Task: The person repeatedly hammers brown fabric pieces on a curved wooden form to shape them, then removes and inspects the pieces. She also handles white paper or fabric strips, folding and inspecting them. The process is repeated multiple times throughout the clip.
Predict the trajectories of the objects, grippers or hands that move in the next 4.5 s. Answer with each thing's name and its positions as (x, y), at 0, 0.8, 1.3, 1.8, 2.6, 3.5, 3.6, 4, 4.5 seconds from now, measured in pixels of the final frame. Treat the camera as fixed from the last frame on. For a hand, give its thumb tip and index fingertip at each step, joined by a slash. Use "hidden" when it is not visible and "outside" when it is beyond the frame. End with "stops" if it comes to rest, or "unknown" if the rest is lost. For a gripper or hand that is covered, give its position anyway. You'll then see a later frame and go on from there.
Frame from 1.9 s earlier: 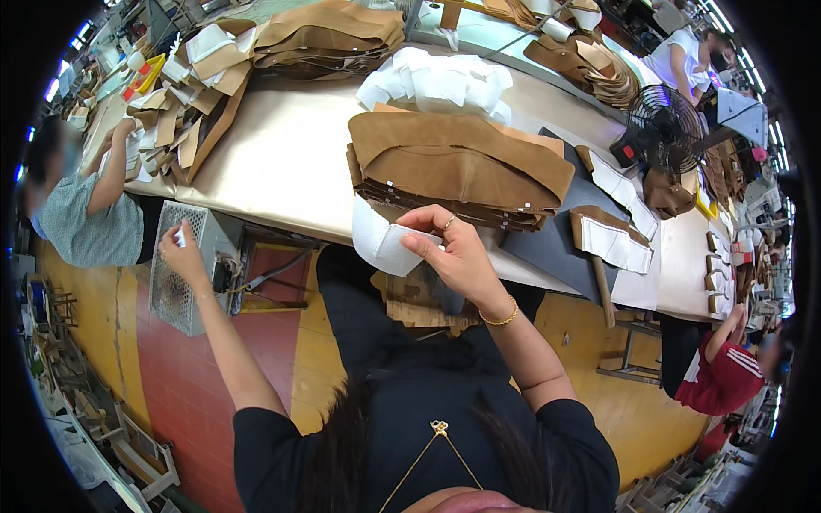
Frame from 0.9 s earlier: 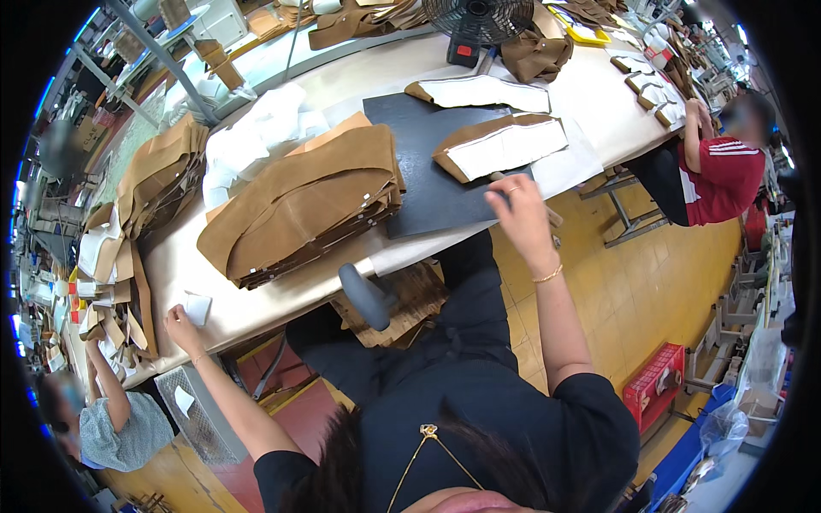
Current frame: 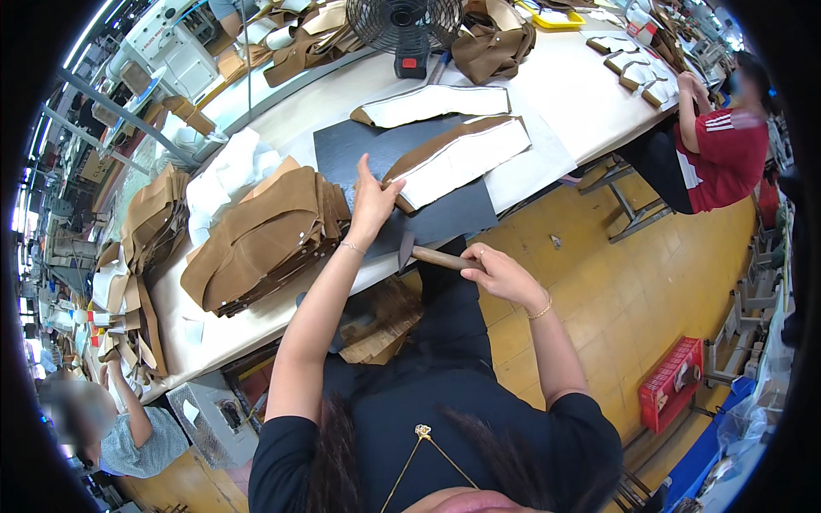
wooden-handled hammer: (439, 259) (525, 172) (488, 158) (486, 156) (481, 144) (477, 149) (471, 158) (462, 168) (457, 173)
brown shoe upper with white lining: (454, 159) (433, 193) (423, 207) stops
left hand: (396, 178)/(362, 153) (446, 208)/(442, 179) (450, 176)/(443, 162) (454, 154)/(449, 145) (459, 158)/(454, 159) (446, 173)/(443, 166) (444, 174)/(441, 167) (435, 177)/(437, 172) (428, 185)/(426, 181)
right hand: (462, 271)/(465, 256) (516, 198)/(520, 194) (497, 177)/(497, 156) (498, 178)/(495, 156) (494, 163)/(487, 139) (484, 170)/(477, 142) (483, 177)/(477, 149) (478, 189)/(470, 164) (474, 196)/(463, 170)

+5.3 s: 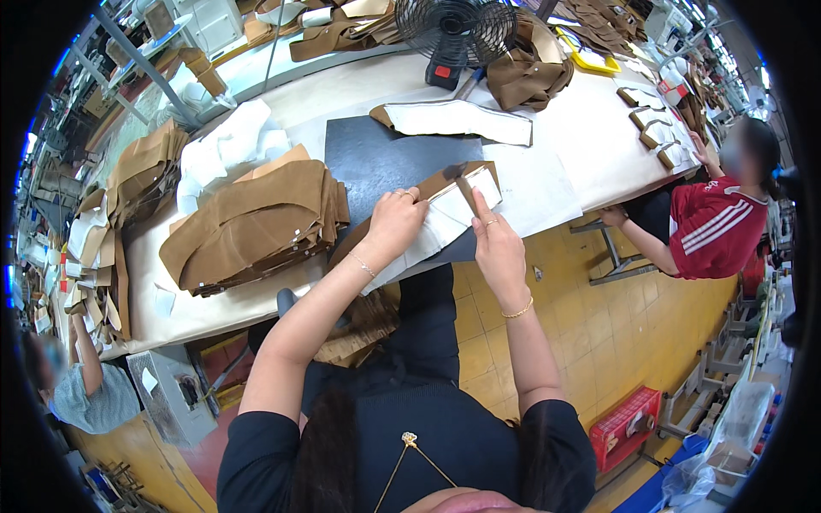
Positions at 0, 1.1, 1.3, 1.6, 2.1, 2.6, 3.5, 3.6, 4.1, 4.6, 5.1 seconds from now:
wooden-handled hammer: (467, 192) (454, 203) (447, 218) (445, 208) (436, 223) (430, 225) (430, 227) (445, 209) (450, 203) (433, 220) (422, 232)
left hand: (423, 211)/(422, 208) (413, 223)/(415, 210) (413, 218)/(413, 211) (408, 226)/(410, 222) (405, 226)/(405, 221) (402, 233)/(401, 225) (399, 230)/(398, 227) (410, 217)/(409, 214) (413, 219)/(413, 214) (404, 229)/(405, 217) (387, 240)/(390, 233)
right hand: (475, 222)/(473, 189) (464, 232)/(461, 198) (459, 242)/(452, 212) (457, 238)/(451, 205) (453, 245)/(443, 216) (446, 249)/(437, 219) (448, 252)/(440, 220) (457, 238)/(455, 205) (460, 233)/(457, 199) (447, 247)/(439, 217) (439, 253)/(428, 223)

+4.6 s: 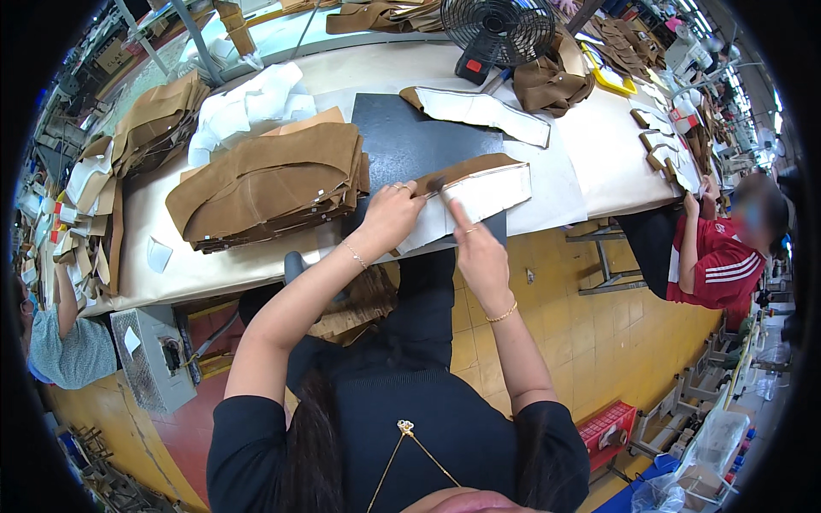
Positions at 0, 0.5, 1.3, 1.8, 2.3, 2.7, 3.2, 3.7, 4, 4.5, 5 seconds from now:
wooden-handled hammer: (449, 203) (437, 213) (448, 209) (447, 195) (447, 194) (427, 217) (424, 210) (426, 221) (436, 218) (408, 132) (387, 120)
brown shoe upper with white lining: (446, 201) (451, 200) (467, 192) stops
left hand: (417, 210)/(419, 198) (399, 218)/(403, 211) (407, 211)/(407, 205) (402, 216)/(408, 208) (403, 218)/(401, 214) (404, 219)/(399, 218) (402, 220)/(391, 220) (397, 231)/(395, 220) (396, 230)/(394, 220) (337, 278)/(336, 267) (133, 335)/(125, 330)
right hand: (460, 230)/(455, 201) (450, 236)/(444, 205) (461, 232)/(455, 203) (457, 224)/(453, 192) (456, 225)/(449, 193) (446, 235)/(435, 205) (439, 238)/(430, 206) (446, 240)/(436, 210) (452, 240)/(446, 212) (404, 171)/(406, 135) (381, 150)/(389, 121)

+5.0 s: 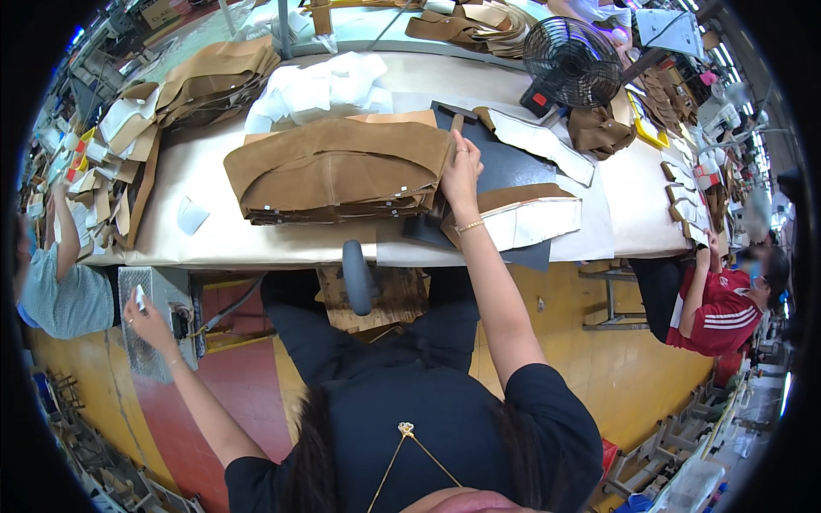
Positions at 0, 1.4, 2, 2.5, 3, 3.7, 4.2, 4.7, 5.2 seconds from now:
wooden-handled hammer: (455, 132) (451, 162) stops
brown shoe upper with white lining: (516, 217) (516, 217) (516, 217) (526, 207) (586, 174) (492, 230) stops
small white reinforcement piece: (140, 298) (167, 221) (575, 287) (602, 295) (613, 303) (512, 286) stops
left hand: (142, 296)/(133, 288) (154, 230)/(166, 224) (492, 237)/(508, 261) (529, 213)/(534, 217) (560, 104)/(553, 94) (463, 246)/(480, 258) (478, 254)/(489, 262) (489, 271)/(487, 258) (488, 272)/(489, 258)
right hand: (444, 159)/(456, 133) (418, 233)/(426, 199) (557, 276)/(557, 273) (584, 289)/(582, 287) (593, 293)/(596, 289) (495, 274)/(500, 269) stops

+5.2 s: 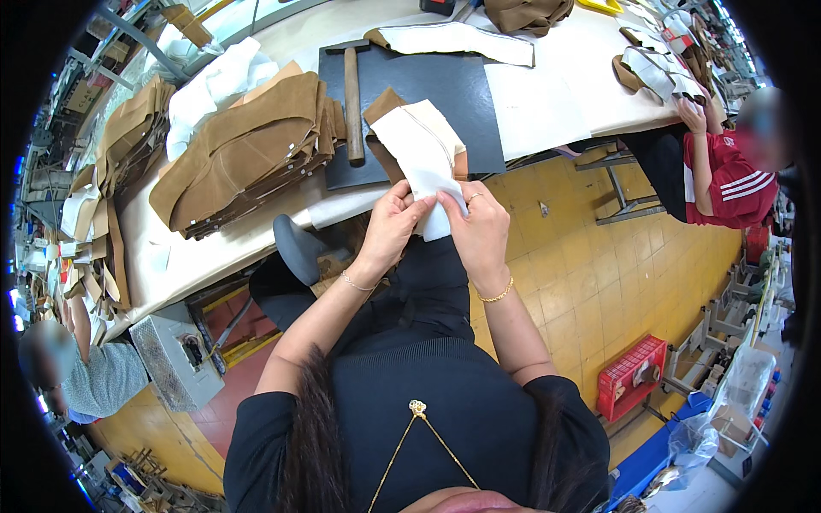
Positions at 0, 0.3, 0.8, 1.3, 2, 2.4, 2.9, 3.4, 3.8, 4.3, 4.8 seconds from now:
brown shoe upper with white lining: (418, 150) (418, 151) (414, 153) (416, 151) (421, 160) (425, 156) (419, 167) (411, 235) (412, 231) (422, 236) (418, 266)
small white reinforcement piece: (436, 204) (429, 203) (415, 202) (415, 201) (432, 209) (432, 206) (414, 216) (397, 250) (399, 243) (414, 238) (411, 251)
left hand: (430, 196)/(431, 180) (422, 194)/(422, 175) (408, 196)/(403, 176) (421, 200)/(422, 185) (430, 203)/(424, 191) (429, 203)/(424, 188) (408, 214)/(406, 199) (390, 253)/(381, 242) (395, 245)/(387, 233) (387, 244)/(388, 235) (406, 277)/(406, 252)
right hand: (442, 195)/(450, 186) (480, 171)/(480, 176) (446, 184)/(444, 190) (451, 189)/(449, 193) (448, 204)/(453, 209) (441, 201)/(458, 207) (460, 189)/(486, 160) (376, 179)/(405, 210) (392, 225)/(418, 205) (420, 216)/(443, 204) (413, 219)/(432, 202)

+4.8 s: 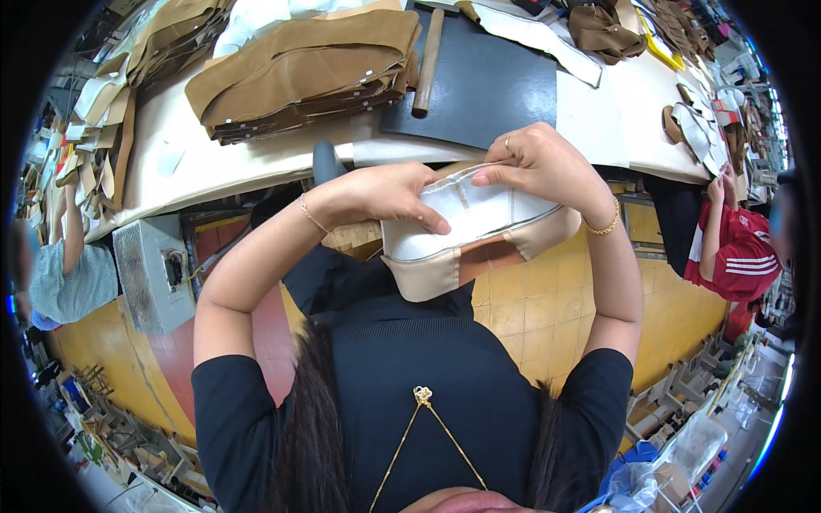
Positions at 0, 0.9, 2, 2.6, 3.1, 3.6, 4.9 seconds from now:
wooden-handled hammer: (430, 54) (430, 54) (430, 54) (430, 54) (482, 30) (379, 156) (368, 184)
brown shoe upper with white lining: (475, 224) (315, 110) (348, 171) stops
left hand: (448, 236)/(449, 213) (284, 156)/(302, 100) (361, 232)/(312, 167) (361, 191)/(319, 182) (369, 190)/(321, 174) (373, 190)/(323, 175) (379, 199)/(323, 175)
right hand: (475, 180)/(493, 171) (402, 129)/(357, 116) (376, 189)/(350, 166) (448, 58)/(439, 52) (471, 21)/(484, 6) (352, 164)/(316, 144) (359, 200)/(304, 165)

